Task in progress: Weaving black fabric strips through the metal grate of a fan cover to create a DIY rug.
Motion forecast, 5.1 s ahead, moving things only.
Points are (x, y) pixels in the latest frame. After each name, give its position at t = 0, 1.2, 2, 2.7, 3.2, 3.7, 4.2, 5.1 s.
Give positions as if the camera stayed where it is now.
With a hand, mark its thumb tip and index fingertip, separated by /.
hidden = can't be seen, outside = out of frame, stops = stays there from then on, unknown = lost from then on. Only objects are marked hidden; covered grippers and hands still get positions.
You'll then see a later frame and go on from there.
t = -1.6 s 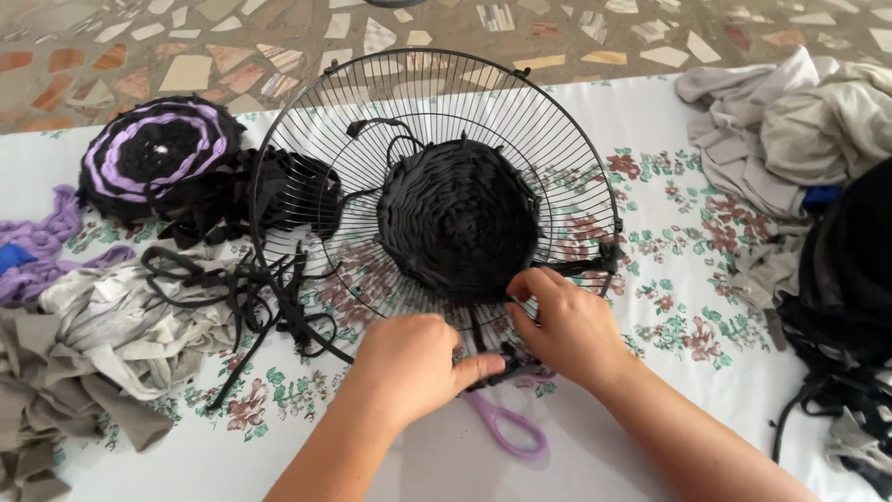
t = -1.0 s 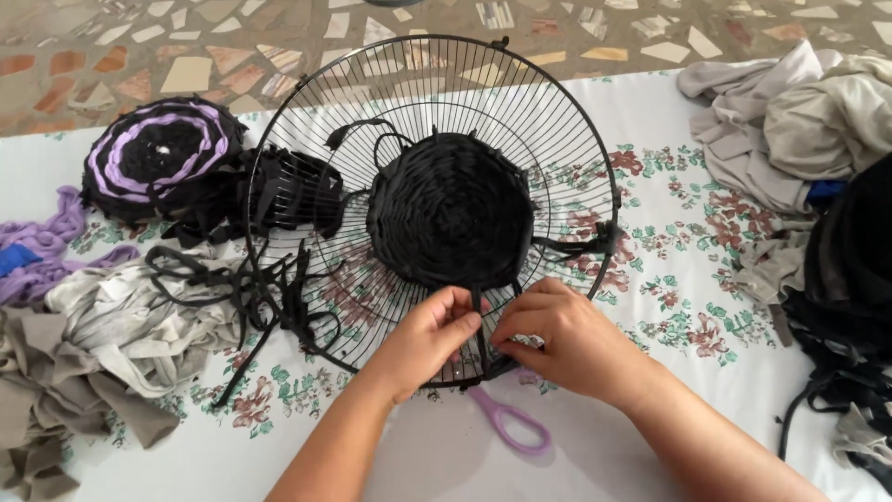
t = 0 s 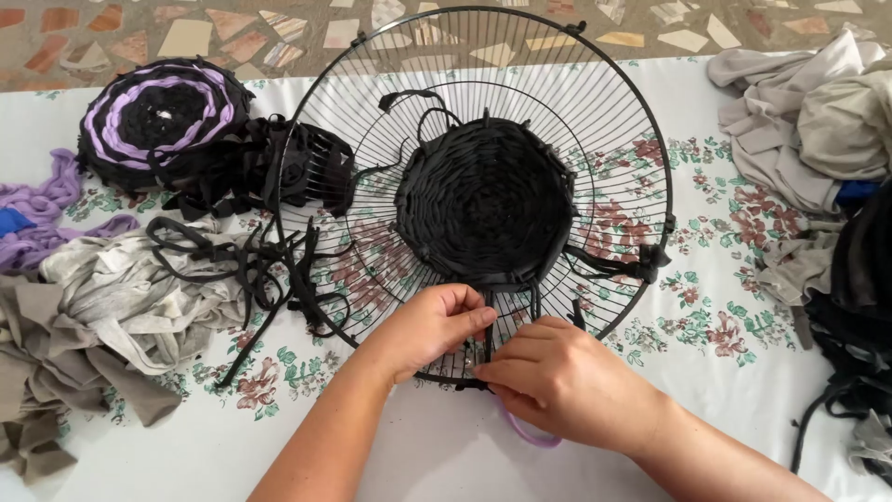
black fabric strip: (489, 335) (486, 336) (488, 335) (488, 329) (491, 307) (501, 316) (497, 309) (488, 290)
left hand: (494, 312)/(487, 322) (497, 314)/(489, 326) (496, 310)/(491, 323) (493, 310)/(491, 311) (480, 295)/(492, 306) (504, 326)/(501, 331) (500, 308)/(504, 318) (494, 297)/(502, 289)
right hand: (501, 394)/(482, 376) (501, 382)/(486, 364) (500, 380)/(485, 358) (556, 286)/(551, 275) (508, 320)/(504, 282) (515, 303)/(514, 307) (511, 296)/(516, 281) (512, 292)/(512, 287)

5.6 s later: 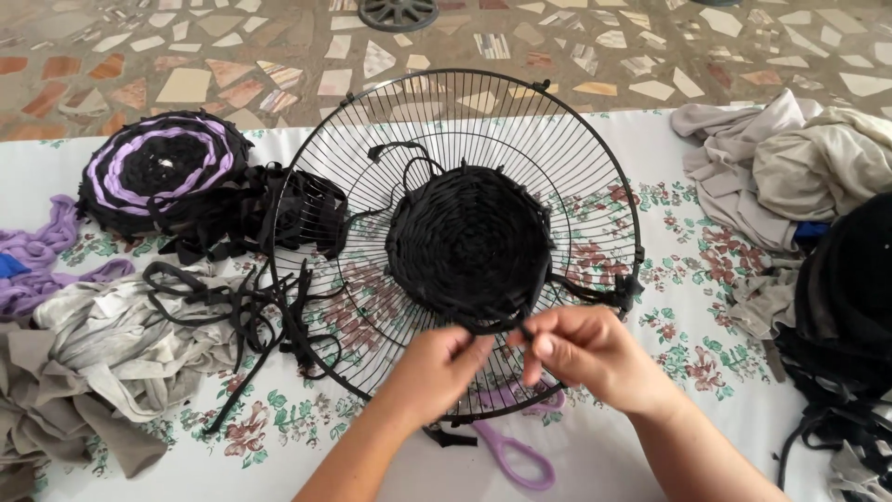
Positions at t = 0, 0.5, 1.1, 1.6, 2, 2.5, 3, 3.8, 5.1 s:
black fabric strip: (495, 329) (490, 350) (499, 343) (471, 304) (461, 350) (485, 331) (470, 317) (485, 336) (473, 339)
left hand: (488, 337)/(473, 365) (484, 361)/(496, 379) (529, 374)/(490, 393) (447, 312)/(459, 316) (504, 362)/(501, 371) (496, 329)/(490, 415) (466, 317)/(473, 325) (482, 353)/(473, 341) (468, 348)/(460, 339)
right hand: (543, 332)/(523, 340) (518, 372)/(508, 383) (504, 331)/(499, 336) (528, 331)/(517, 313) (530, 322)/(529, 267) (500, 361)/(477, 328) (588, 302)/(565, 299) (517, 346)/(516, 326) (520, 338)/(519, 327)

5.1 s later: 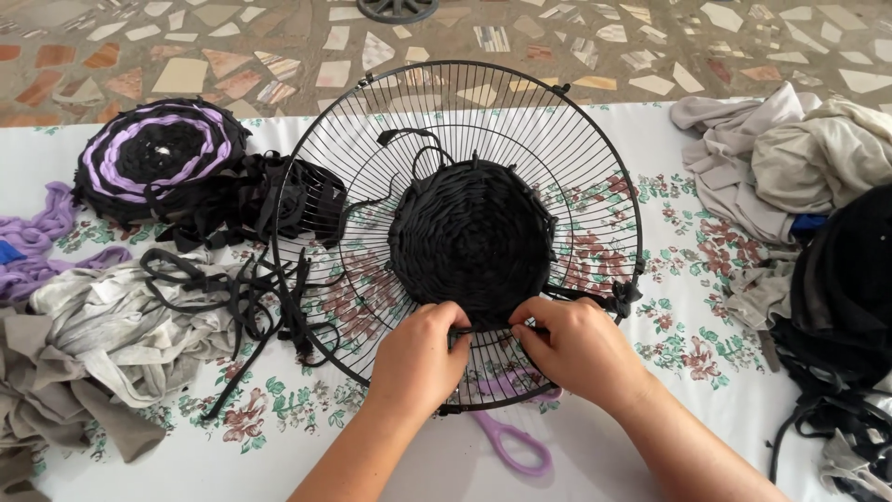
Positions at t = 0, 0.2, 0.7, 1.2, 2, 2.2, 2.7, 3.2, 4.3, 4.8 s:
black fabric strip: (471, 329) (470, 327) (472, 326) (476, 339) (462, 318) (481, 328) (475, 319) (452, 317) (486, 316) (504, 320)
left hand: (466, 338)/(458, 329) (480, 332)/(462, 341) (484, 336)/(488, 339) (487, 359)/(469, 356) (464, 324)/(464, 320) (474, 334)/(476, 331) (467, 319)/(461, 333) (465, 322)/(458, 321) (483, 324)/(479, 317) (493, 330)/(501, 334)
right hand: (518, 328)/(517, 318) (515, 335)/(518, 330) (512, 327)/(514, 265) (496, 362)/(493, 352) (581, 322)/(561, 323) (613, 285)/(602, 305) (506, 333)/(510, 324) (512, 312)/(523, 309) (516, 320)/(510, 316) (533, 282)/(560, 279)

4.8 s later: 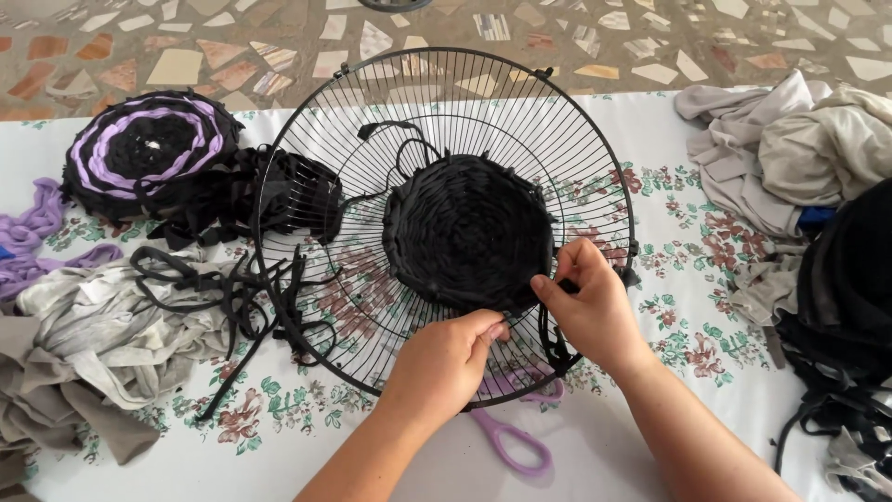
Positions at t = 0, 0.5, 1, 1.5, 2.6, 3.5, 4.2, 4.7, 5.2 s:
wire fan cover with black woven center: (460, 231) (459, 232) (452, 225) (465, 237) (487, 224) (476, 210) (476, 212) (491, 223) (489, 224)
purple-handled scissors: (477, 411) (477, 411) (477, 411) (477, 411) (477, 411) (477, 411) (460, 391) (536, 437) (511, 383)
black fabric strip: (506, 319) (485, 306) (488, 302) (494, 333) (423, 304) (449, 300) (429, 294) (423, 287) (423, 283)
left hand: (495, 330)/(504, 334) (474, 310)/(486, 322) (479, 310)/(486, 320) (503, 347)/(490, 360) (438, 304)/(431, 304) (442, 297)/(449, 311) (443, 293)/(435, 292) (428, 288)/(427, 285) (432, 282)/(426, 283)
right hand: (536, 280)/(564, 277) (547, 271)/(580, 267) (559, 273)/(566, 259) (459, 439)/(436, 421) (498, 430)/(503, 425) (505, 278)/(496, 278) (512, 444)/(514, 397) (592, 456)/(581, 432) (565, 405)/(535, 448)

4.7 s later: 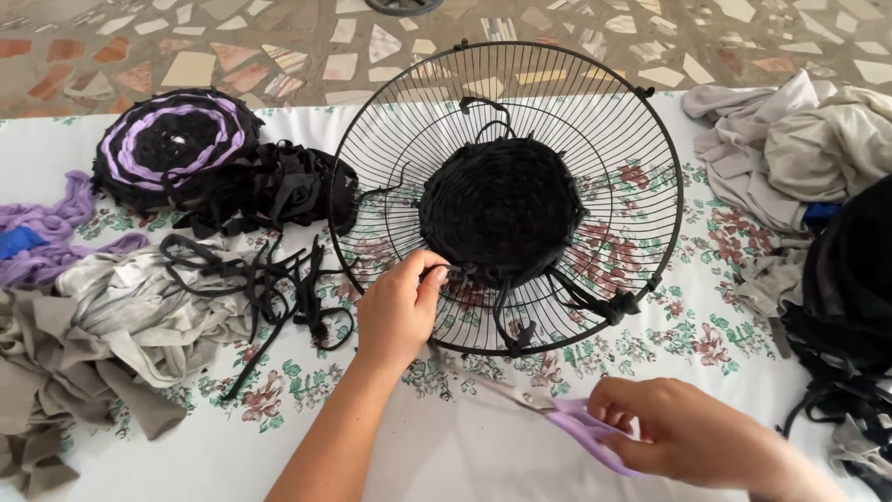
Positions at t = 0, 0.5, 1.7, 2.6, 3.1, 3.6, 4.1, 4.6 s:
purple-handled scissors: (546, 409) (524, 354) (500, 320) (513, 337) (505, 342) stops
left hand: (442, 270)/(440, 268) (445, 263)/(440, 265) (449, 271)/(448, 265) (425, 269)/(427, 264) stops
right hand: (599, 430)/(589, 409) (574, 379)/(545, 422) (545, 338)/(510, 377) (556, 353)/(534, 405) (540, 358)/(521, 409) (540, 352)/(514, 391) (530, 361)/(517, 400) (521, 360)/(506, 394)

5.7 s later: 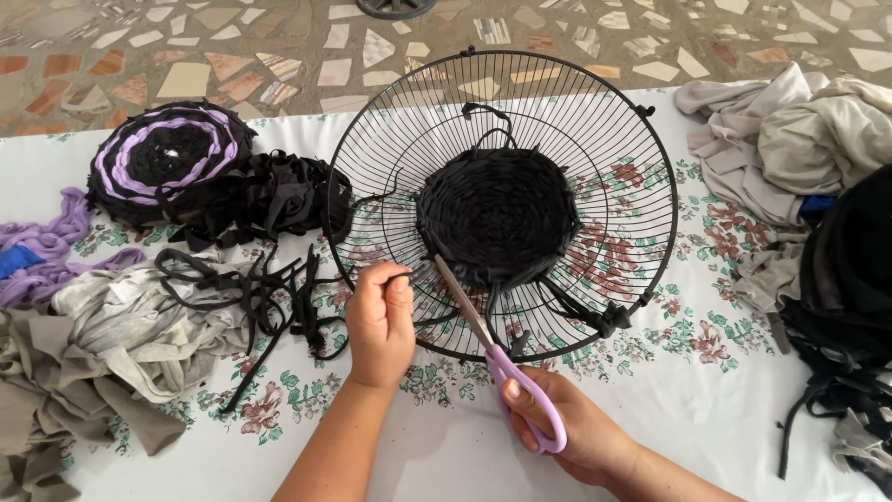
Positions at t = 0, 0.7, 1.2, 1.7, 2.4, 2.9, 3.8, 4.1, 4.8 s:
wire fan cover with black woven center: (498, 213) (493, 218) (479, 225) (477, 224) (461, 206) (457, 207) stops
purple-handled scissors: (491, 349) (485, 370) (469, 380) stops
black fabric strip: (406, 275) (360, 270) (360, 270) (360, 270) hidden hidden hidden hidden hidden
left hand: (406, 280)/(406, 274) (317, 259)/(280, 225) (425, 292)/(416, 289) (481, 308)/(463, 321) (476, 318)/(487, 307) (472, 311)/(474, 314) (462, 302)/(466, 315) (468, 313)/(460, 322) (460, 301)/(464, 316)
right hand: (504, 379)/(501, 405) (529, 405)/(529, 351) (540, 395)/(529, 356) (503, 328)/(494, 312) (488, 375)/(506, 390) (486, 359)/(481, 351) (477, 353)/(475, 338) (480, 361)/(482, 349) (481, 350)/(481, 334)

